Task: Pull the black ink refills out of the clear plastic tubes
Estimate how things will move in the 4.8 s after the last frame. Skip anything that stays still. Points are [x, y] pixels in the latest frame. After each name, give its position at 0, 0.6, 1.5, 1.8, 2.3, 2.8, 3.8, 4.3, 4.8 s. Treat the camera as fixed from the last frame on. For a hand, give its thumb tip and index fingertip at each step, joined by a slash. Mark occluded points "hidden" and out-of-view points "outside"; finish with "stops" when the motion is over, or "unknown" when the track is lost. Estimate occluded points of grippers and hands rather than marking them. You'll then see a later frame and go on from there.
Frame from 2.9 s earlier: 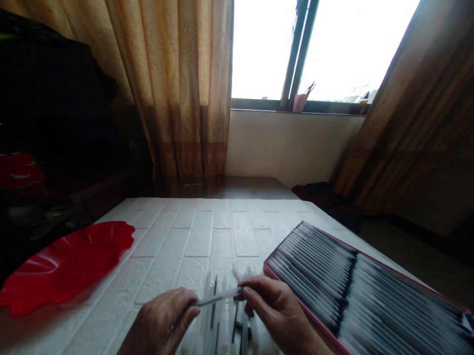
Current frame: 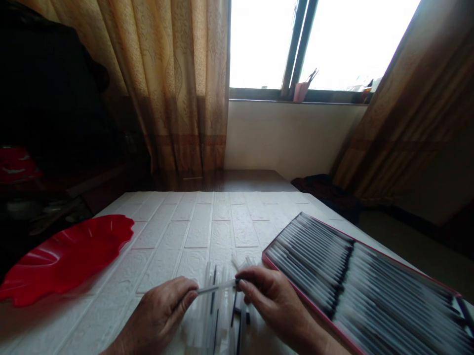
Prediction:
clear plastic pen tube: [209, 289] [207, 291] [207, 290] [198, 279] [206, 292] [211, 299] [216, 331] [221, 319] [213, 342]
black ink refill: [209, 289] [206, 291] [216, 286] [264, 269] [251, 334] stops
small black end plug: [238, 283] [250, 298] stops
clear pen cap: hidden hidden hidden [166, 299] [178, 305] [184, 305] hidden hidden hidden
left hand: [197, 293]/[198, 301] [196, 292]/[195, 305] [195, 294]/[194, 305] [188, 286]/[189, 291] [195, 299]/[194, 304] [198, 308]/[199, 304] [214, 341]/[207, 345] [205, 327]/[194, 344] [195, 334]/outside
right hand: [239, 283]/[232, 288] [260, 299]/[249, 300] [249, 275]/[246, 282] [279, 237]/[278, 243] [251, 270]/[245, 267] [238, 293]/[238, 310] [222, 331]/[239, 351] [232, 323]/[259, 338] [214, 351]/[241, 340]

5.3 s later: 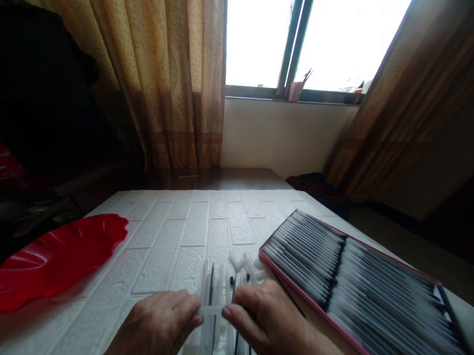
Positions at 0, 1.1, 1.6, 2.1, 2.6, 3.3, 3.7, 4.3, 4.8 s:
clear plastic pen tube: [216, 311] [249, 270] hidden hidden hidden hidden hidden hidden hidden
clear pen cap: hidden [178, 288] [189, 294] [189, 294] [189, 294] hidden hidden hidden hidden
clear plastic pen tube: hidden hidden hidden hidden [290, 254] [217, 312] [218, 284] [213, 288] [212, 289]
black ink refill: hidden hidden hidden hidden hidden [217, 312] [215, 284] [212, 289] [211, 289]
left hand: [199, 318]/[194, 324] [179, 295]/[180, 280] [188, 302]/[189, 277] [189, 299]/[192, 279] [187, 300]/[193, 282] [200, 318]/[213, 297] [191, 296]/[198, 282] [195, 301]/[199, 296] [198, 299]/[201, 298]
right hand: [224, 311]/[251, 330] [259, 292]/[256, 301] [283, 258]/[284, 268] [293, 267]/[290, 269] [291, 264]/[291, 270] [229, 317]/[231, 317] [248, 278]/[245, 288] [239, 275]/[246, 295] [237, 281]/[234, 279]

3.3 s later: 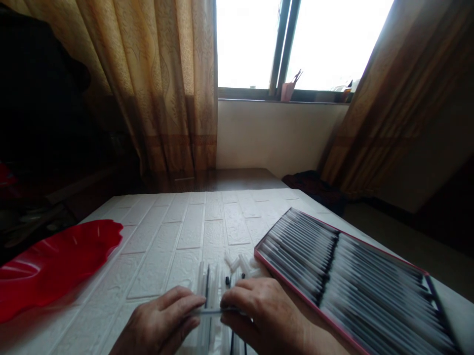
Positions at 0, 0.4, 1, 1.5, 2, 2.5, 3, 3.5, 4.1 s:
clear plastic pen tube: [211, 312] [211, 284] [207, 288] stops
black ink refill: [211, 312] [208, 285] [206, 289] [204, 290] [204, 289] [204, 289] [206, 286] stops
clear pen cap: hidden [179, 292] hidden hidden [174, 301] [172, 302] hidden hidden hidden
left hand: [195, 318]/[208, 298] [184, 297]/[192, 283] [189, 302]/[193, 297] [191, 300]/[195, 299] [191, 305]/[189, 300] [190, 304]/[191, 292] [187, 301]/[192, 291] [187, 298]/[190, 295] [187, 296]/[192, 290]
right hand: [224, 316]/[226, 317] [242, 277]/[239, 287] [232, 274]/[240, 294] [230, 280]/[228, 279] [232, 278]/[229, 282] stops

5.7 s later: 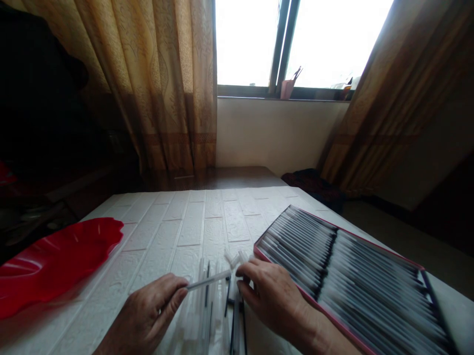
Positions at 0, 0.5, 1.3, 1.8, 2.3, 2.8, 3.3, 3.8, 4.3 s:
clear plastic pen tube: [204, 281] [206, 284] [181, 256] [187, 262] [204, 293] [207, 296] [205, 342] [209, 310] [234, 271]
black ink refill: [204, 281] [206, 284] [251, 245] [225, 279] [224, 273] stops
clear pen cap: hidden hidden [153, 275] [156, 282] [176, 296] [180, 299] [170, 286] [161, 274] [159, 275]
left hand: [185, 294]/[190, 293] [185, 297]/[192, 294] [172, 270]/[169, 264] [176, 276]/[175, 270] [189, 296]/[193, 291] [189, 309]/[190, 298] unknown
right hand: [243, 283]/[237, 284] [233, 279]/[233, 297] [265, 246]/[259, 245] [232, 305]/[232, 316] [229, 284]/[224, 266] [233, 298]/[244, 312] outside/[234, 346] [220, 309]/[232, 316] [243, 281]/[240, 289]

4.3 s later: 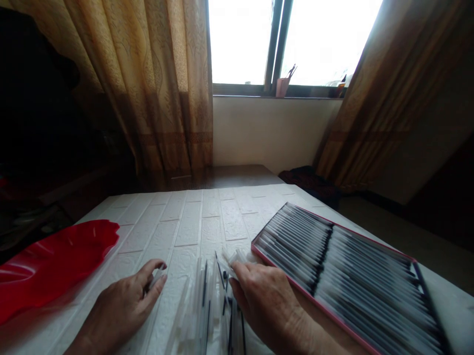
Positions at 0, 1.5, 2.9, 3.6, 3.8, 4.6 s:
clear pen cap: [156, 276] [178, 293] stops
clear pen with black refill: hidden [285, 249] [189, 294] [212, 285] [220, 285] [271, 240]
clear pen cap: hidden hidden [158, 270] [186, 308] [188, 315] hidden
left hand: [162, 275]/[164, 269] [171, 281]/[165, 299] [164, 278]/[172, 276] [194, 312]/[194, 324] [200, 321]/[188, 343] unknown
right hand: [240, 279]/[237, 287] [286, 253]/[283, 254] [208, 331]/[211, 327] [228, 266]/[225, 269] [213, 282]/[208, 292] [258, 245]/[247, 251]

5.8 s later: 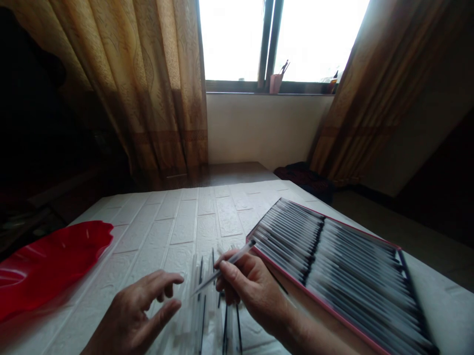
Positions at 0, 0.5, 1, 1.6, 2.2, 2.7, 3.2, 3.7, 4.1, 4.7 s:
clear pen with black refill: [224, 268] [208, 287] [192, 277] [191, 277] [187, 278] [194, 280] [193, 280] [195, 280] [196, 279] [198, 278]
left hand: [180, 302]/[182, 283] [188, 309]/[191, 300] [179, 301]/[178, 280] [178, 298]/[177, 287] [177, 295]/[174, 278] [179, 294]/[177, 280] [178, 293]/[176, 285] [179, 297]/[179, 279] [179, 291]/[181, 284] [179, 292]/[181, 286]
right hand: [220, 260]/[214, 272] [201, 291]/[196, 289] [219, 255]/[216, 257] [216, 260]/[216, 261] [214, 259]/[213, 263] [218, 270]/[218, 272] [220, 270]/[218, 271] [220, 271]/[220, 268] [223, 270]/[221, 267] [225, 266]/[223, 264]

